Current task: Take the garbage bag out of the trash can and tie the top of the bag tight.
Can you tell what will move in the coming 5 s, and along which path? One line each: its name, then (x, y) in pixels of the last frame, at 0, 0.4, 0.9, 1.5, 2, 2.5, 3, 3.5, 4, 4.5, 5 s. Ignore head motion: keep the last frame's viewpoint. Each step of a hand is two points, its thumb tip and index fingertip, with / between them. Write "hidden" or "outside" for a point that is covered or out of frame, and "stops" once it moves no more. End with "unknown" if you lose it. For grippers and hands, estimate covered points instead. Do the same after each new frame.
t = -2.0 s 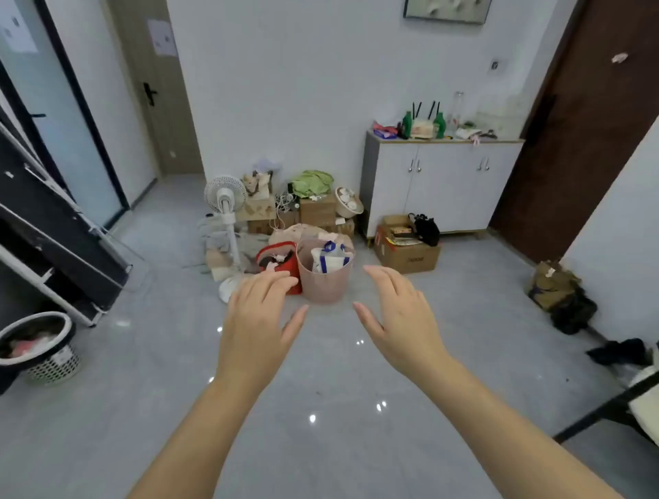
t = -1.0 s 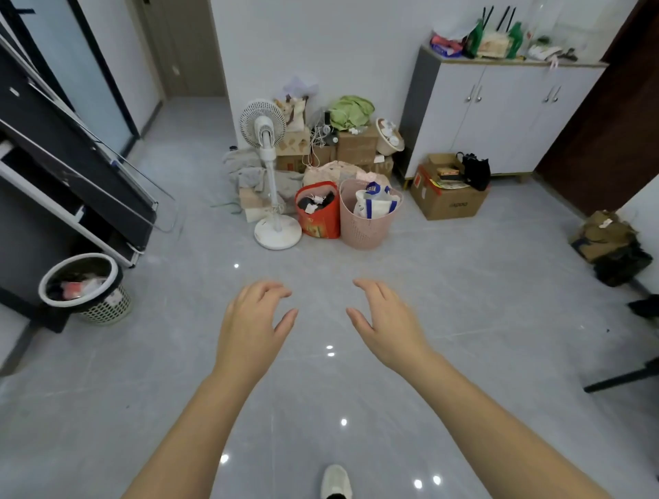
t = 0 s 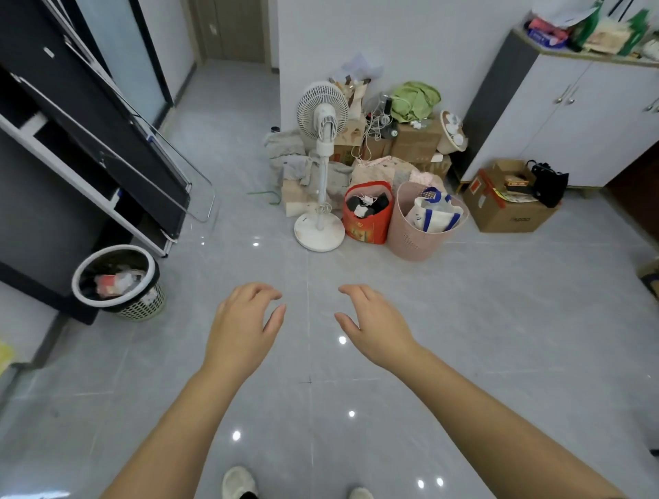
light green perforated trash can: (126, 289) (126, 289) (126, 289) (126, 289) (126, 289) (132, 284) (160, 278) (157, 277) (150, 275) stops
white plastic rim ring: (114, 276) (114, 276) (114, 276) (114, 276) (114, 276) (125, 278) (153, 274) (154, 275) (151, 270) (213, 247) (232, 275)
black garbage bag: (116, 280) (116, 280) (116, 280) (116, 280) (116, 280) (129, 280) (154, 276) (154, 277) (149, 274) stops
left hand: (280, 306)/(278, 301) (202, 264)/(207, 264) (167, 222)/(168, 221) (115, 227)/(117, 229) (131, 266)/(132, 266) (122, 277)/(121, 277) (122, 275)/(118, 260) (117, 270)/(113, 272) (113, 260)/(113, 265) (159, 260)/(161, 259) (180, 286)/(174, 283)
right hand: (338, 310)/(340, 286) (265, 273)/(274, 253) (211, 215)/(218, 206) (146, 219)/(156, 214) (147, 265)/(157, 265) (159, 266)/(165, 264) (183, 263)/(187, 263) (187, 262)/(191, 263) (186, 261)/(191, 261) (238, 257)/(239, 262) (245, 293)/(248, 295)

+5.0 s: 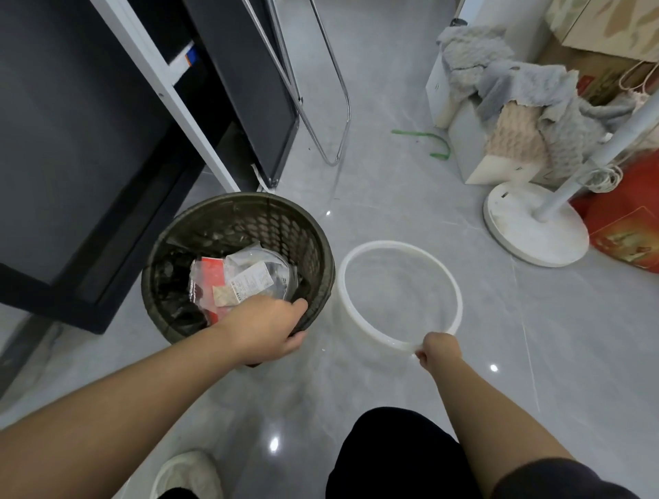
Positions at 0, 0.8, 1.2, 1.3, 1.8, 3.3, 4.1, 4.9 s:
white plastic rim ring: (399, 295) (366, 314) stops
black garbage bag: (239, 276) (239, 276) (239, 276) (230, 275) (235, 279) (220, 293) (231, 283) (221, 280)
left hand: (310, 326)/(294, 312) (225, 298)/(216, 308) (119, 289)/(139, 291) (131, 300)/(162, 296) (178, 321)/(191, 312) (173, 365)/(165, 368) (150, 299)/(151, 316) (88, 242)/(107, 266)
right hand: (429, 348)/(426, 349) (349, 306)/(346, 315) (319, 288)/(315, 292) (320, 298)/(316, 300) (314, 329)/(305, 320) (311, 318)/(305, 330) (333, 258)/(331, 259) (333, 227)/(328, 243)

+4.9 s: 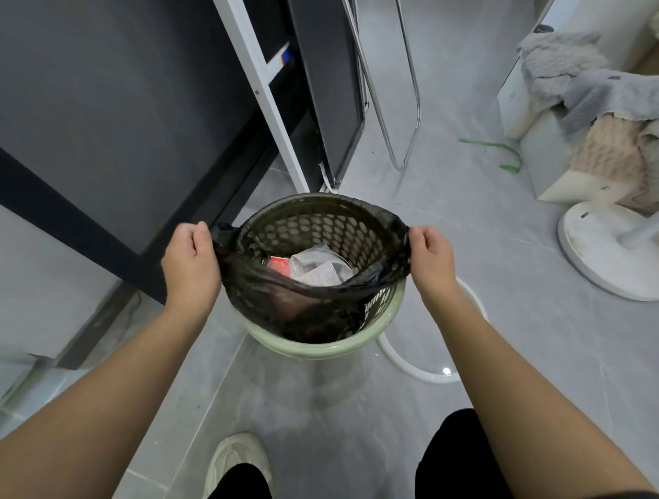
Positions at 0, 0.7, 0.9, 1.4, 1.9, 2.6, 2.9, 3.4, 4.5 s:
black garbage bag: (314, 270) (313, 267) (309, 266) (310, 260) (317, 256) (314, 262) (305, 260) (297, 261) (295, 192)
left hand: (199, 221)/(209, 245) (232, 198)/(215, 208) (203, 192)/(208, 202) (208, 158)/(214, 162) (227, 181)/(228, 198) (244, 178)/(240, 193) (297, 168)/(297, 174) (260, 163)/(263, 168) (264, 274)/(248, 159)
right hand: (415, 230)/(408, 246) (398, 214)/(401, 219) (391, 219)/(394, 218) (393, 208)/(399, 212) (407, 206)/(402, 208) (384, 208)/(378, 212) (347, 183)/(334, 154) (309, 196)/(314, 206) (327, 43)/(312, 47)

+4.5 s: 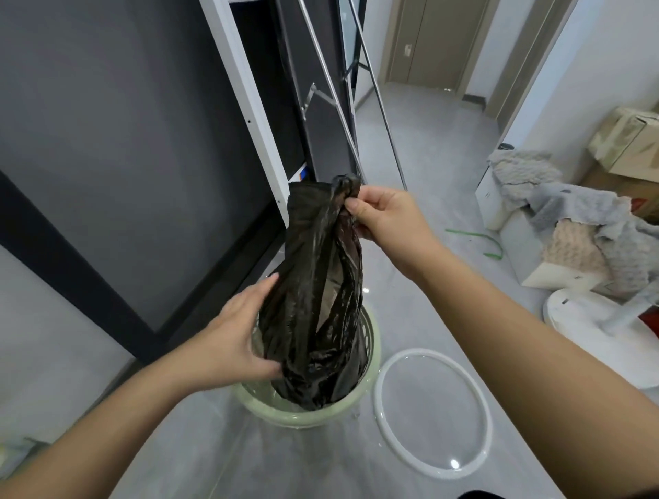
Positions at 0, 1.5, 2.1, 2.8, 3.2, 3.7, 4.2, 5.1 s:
black garbage bag: (317, 300) (324, 299) (322, 298) (312, 319) (292, 298) (332, 270) (320, 317) (363, 328)
left hand: (291, 372)/(281, 273) (328, 226)/(339, 209) (330, 218)/(352, 211) (318, 208)/(330, 203) (310, 189)/(319, 193) (405, 124)/(411, 127) (392, 168)/(386, 168) (378, 151)/(375, 162)
right hand: (346, 203)/(337, 208) (369, 202)/(365, 199) (364, 191)/(360, 185) (378, 216)/(375, 193) (349, 228)/(361, 237) (315, 228)/(323, 196) (330, 262)/(317, 238) (304, 253)/(319, 274)

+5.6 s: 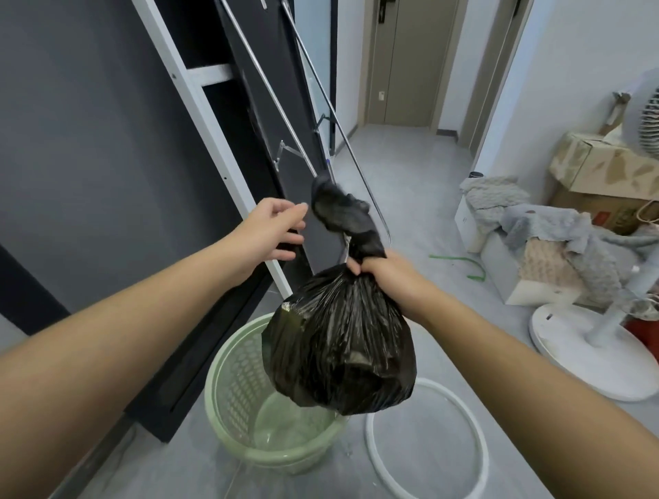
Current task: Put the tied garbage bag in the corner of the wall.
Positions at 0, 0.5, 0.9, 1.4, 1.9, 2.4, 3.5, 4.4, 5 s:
white plastic rim ring: (427, 444) (427, 444) (427, 444) (423, 441) (423, 437) (432, 375) (281, 381) (251, 354) (256, 358)
black garbage bag: (341, 334) (476, 352) (497, 438) (480, 463) (476, 464) (535, 424) (403, 395) (374, 405) (401, 429)
left hand: (306, 206)/(300, 210) (399, 301)/(399, 309) (409, 396)/(409, 405) (384, 456)/(373, 461) (391, 460)/(383, 463) (399, 362)/(388, 354) (209, 395)/(201, 411) (190, 376)/(182, 387) (358, 386)/(359, 376)
right hand: (361, 275)/(358, 276) (477, 295)/(486, 303) (511, 400)/(509, 408) (483, 430)/(487, 437) (480, 434)/(488, 441) (535, 357)/(546, 368) (419, 345)/(421, 354) (394, 370)/(391, 376) (425, 387)/(424, 387)

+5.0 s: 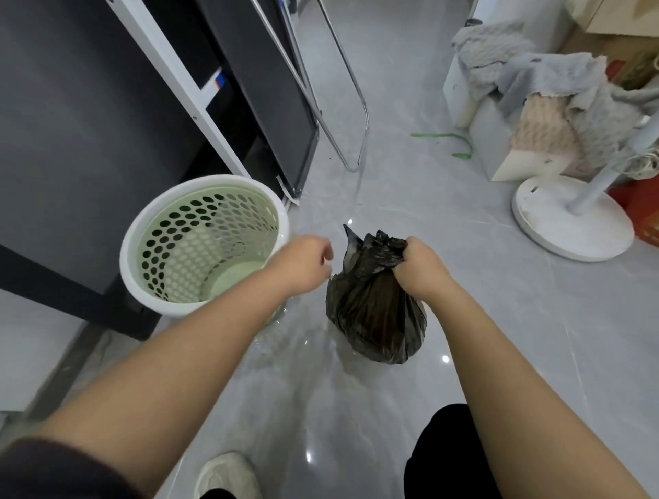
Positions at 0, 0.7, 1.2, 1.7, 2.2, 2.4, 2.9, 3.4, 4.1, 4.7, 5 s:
black garbage bag: (376, 303) (375, 305) (373, 309) (377, 303) (368, 314) (371, 314) (371, 313) (380, 308) (376, 314) (370, 318) (369, 315)
left hand: (328, 267)/(329, 257) (357, 283)/(360, 250) (355, 286)/(363, 250) (358, 283)/(364, 262) (343, 267)/(352, 262) (345, 267)/(355, 252) (351, 277)/(360, 268) (369, 286)/(371, 276) (377, 289)/(371, 289) (379, 278)/(372, 290) (367, 273)/(366, 284)
right hand: (402, 261)/(400, 262) (389, 253)/(388, 257) (380, 257)/(377, 265) (383, 253)/(379, 256) (380, 256)/(376, 263) (379, 263)/(378, 264) (380, 262)/(376, 258) (377, 260)/(377, 260) (382, 261)/(390, 264) (397, 259)/(402, 267) (395, 296)/(389, 283)

